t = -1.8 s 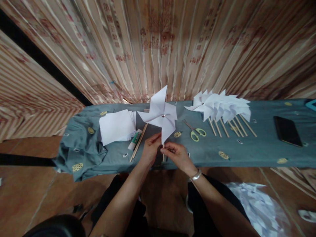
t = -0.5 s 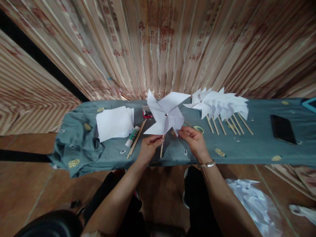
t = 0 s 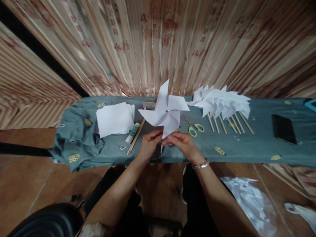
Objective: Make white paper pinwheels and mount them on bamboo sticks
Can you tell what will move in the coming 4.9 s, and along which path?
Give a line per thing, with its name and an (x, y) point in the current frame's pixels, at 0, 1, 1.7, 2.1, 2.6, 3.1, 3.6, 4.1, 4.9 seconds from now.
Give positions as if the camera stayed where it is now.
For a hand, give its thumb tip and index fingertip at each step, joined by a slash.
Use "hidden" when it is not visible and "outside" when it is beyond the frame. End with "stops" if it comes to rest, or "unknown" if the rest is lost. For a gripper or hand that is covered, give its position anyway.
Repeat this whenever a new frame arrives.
white paper pinwheel: (166, 111) (169, 113) (171, 117) (169, 115) (164, 114) (173, 119) (181, 123) (181, 123) (178, 126)
bamboo stick: (163, 140) (164, 140) (169, 144) (169, 144) (167, 142) (171, 145) (172, 145) (170, 140) (163, 138)
small metal thumbtack: (167, 111) (169, 113) (172, 116) (170, 115) (165, 113) (174, 119) hidden hidden hidden
left hand: (165, 136)/(166, 132) (170, 139)/(168, 134) (174, 142)/(172, 137) (173, 142)/(170, 136) (171, 139)/(168, 135) (175, 144)/(172, 139) (177, 147)/(173, 142) (173, 144)/(171, 140) (169, 143)/(167, 141)
right hand: (168, 136)/(165, 141) (178, 130)/(177, 135) (173, 129)/(172, 125) (175, 128)/(174, 129) (177, 128)/(178, 128) (181, 124)/(178, 123) (182, 124)/(182, 122) (182, 124)/(183, 122) (181, 127)/(181, 124)

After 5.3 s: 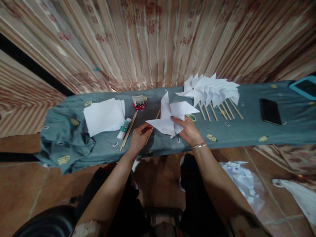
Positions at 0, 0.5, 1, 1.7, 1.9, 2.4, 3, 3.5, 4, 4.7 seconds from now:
white paper pinwheel: (170, 117) (160, 127) (155, 126) (153, 122) (153, 123) (151, 124) (150, 125) (149, 123) (149, 122) (151, 122)
small metal thumbtack: hidden (160, 128) (155, 126) (154, 124) (154, 125) (153, 125) (159, 122) (164, 119) (161, 122) (155, 126)
left hand: (154, 130)/(153, 126) (159, 132)/(157, 124) (154, 128)/(151, 124) (153, 125)/(151, 122) (154, 126)/(151, 122) (153, 127)/(151, 124) (153, 127)/(151, 125) (148, 124)/(146, 121) (149, 123)/(147, 122) (153, 124)/(150, 121)
right hand: (172, 117)/(172, 115) (161, 129)/(161, 125) (158, 125)/(161, 119) (157, 125)/(155, 123) (156, 125)/(153, 123) (154, 126)/(152, 125) (153, 127)/(152, 124) (163, 122)/(162, 120) (158, 132)/(156, 128) (156, 127)/(157, 129)

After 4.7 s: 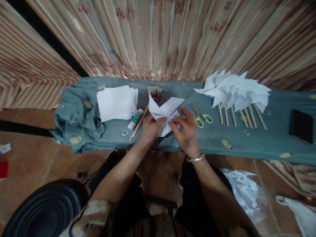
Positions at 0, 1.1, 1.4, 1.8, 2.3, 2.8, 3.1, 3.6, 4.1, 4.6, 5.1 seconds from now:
white paper pinwheel: (166, 117) (159, 113) (154, 111) (155, 112) (155, 113) (157, 113) (157, 113) (157, 114) (157, 113) (158, 114) (161, 116)
small metal thumbtack: (169, 121) (194, 109) (184, 119) hidden hidden hidden hidden hidden (180, 120) (181, 118) (181, 116)
left hand: (168, 119)/(164, 115) (161, 116)/(157, 112) (156, 113)/(152, 111) (156, 115)/(153, 112) (156, 115)/(153, 111) (158, 116)/(155, 112) (158, 117)/(154, 112) (159, 116)/(155, 113) (159, 117)/(155, 113) (160, 117)/(156, 115) (162, 118)/(158, 113)
right hand: (170, 122)/(170, 124) (192, 113)/(189, 115) (185, 122)/(181, 121) (181, 122)/(178, 124) (187, 120)/(184, 120) (184, 120)/(182, 119) (183, 121)/(180, 122) (184, 122)/(180, 121) (181, 122)/(179, 123) (189, 117)/(184, 116) (182, 121)/(179, 121)

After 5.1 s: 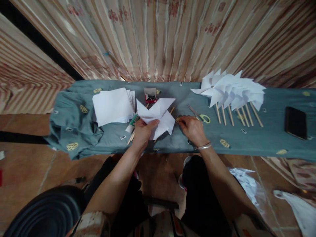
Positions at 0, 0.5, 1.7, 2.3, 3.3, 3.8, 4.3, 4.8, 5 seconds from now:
small metal thumbtack: (179, 118) (179, 116) (164, 121) (164, 122) hidden hidden hidden hidden hidden
left hand: (159, 121)/(155, 116) (160, 120)/(157, 116) (164, 122)/(161, 118) (163, 122)/(161, 118) (164, 123)/(163, 120) stops
right hand: (180, 122)/(177, 122) (180, 118)/(179, 117) (165, 123)/(165, 123) (165, 123)/(165, 123) (165, 124)/(165, 123) (164, 123)/(171, 112) (164, 125)/(170, 113) (164, 125)/(168, 112) (164, 124)/(168, 114)

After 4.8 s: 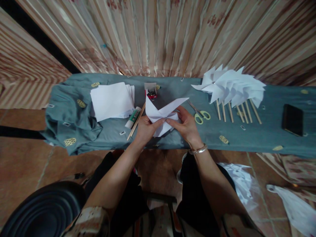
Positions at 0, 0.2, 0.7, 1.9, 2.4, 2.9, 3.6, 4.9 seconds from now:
white paper pinwheel: (164, 117) (164, 116) (163, 115) (163, 116) (163, 117) (164, 117) (164, 118) (169, 143)
left hand: (166, 119)/(163, 116) (166, 120)/(163, 117) (164, 118)/(163, 116) (163, 119)/(162, 117) (164, 119)/(163, 116) (164, 120)/(163, 117) (165, 121)/(163, 116) (169, 118)/(170, 111)
right hand: (165, 120)/(169, 107) (165, 120)/(169, 110) (164, 118)/(170, 110) (164, 118)/(169, 108) (164, 118)/(168, 109) (165, 118)/(169, 111) (164, 119)/(169, 116) (172, 140)/(168, 141)

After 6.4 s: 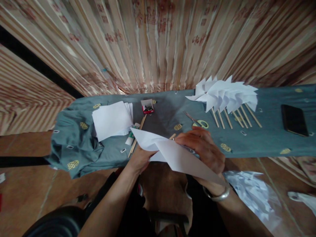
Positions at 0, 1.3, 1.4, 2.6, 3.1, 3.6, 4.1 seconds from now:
white paper pinwheel: (168, 150) (169, 138) (168, 138) (161, 147) (157, 146) stops
bamboo stick: (171, 138) (155, 164) (155, 165) (151, 180) (147, 176) (141, 180) (141, 183)
left hand: (165, 146)/(158, 146) (165, 149)/(165, 149) (165, 150)/(164, 150) (162, 162)/(161, 162) (152, 159)/(156, 158) (159, 155)/(157, 151) (158, 154)/(157, 152)
right hand: (180, 150)/(175, 143) (170, 138)/(172, 137) (169, 139)/(170, 137) (161, 151)/(162, 145) (157, 150)/(159, 145) stops

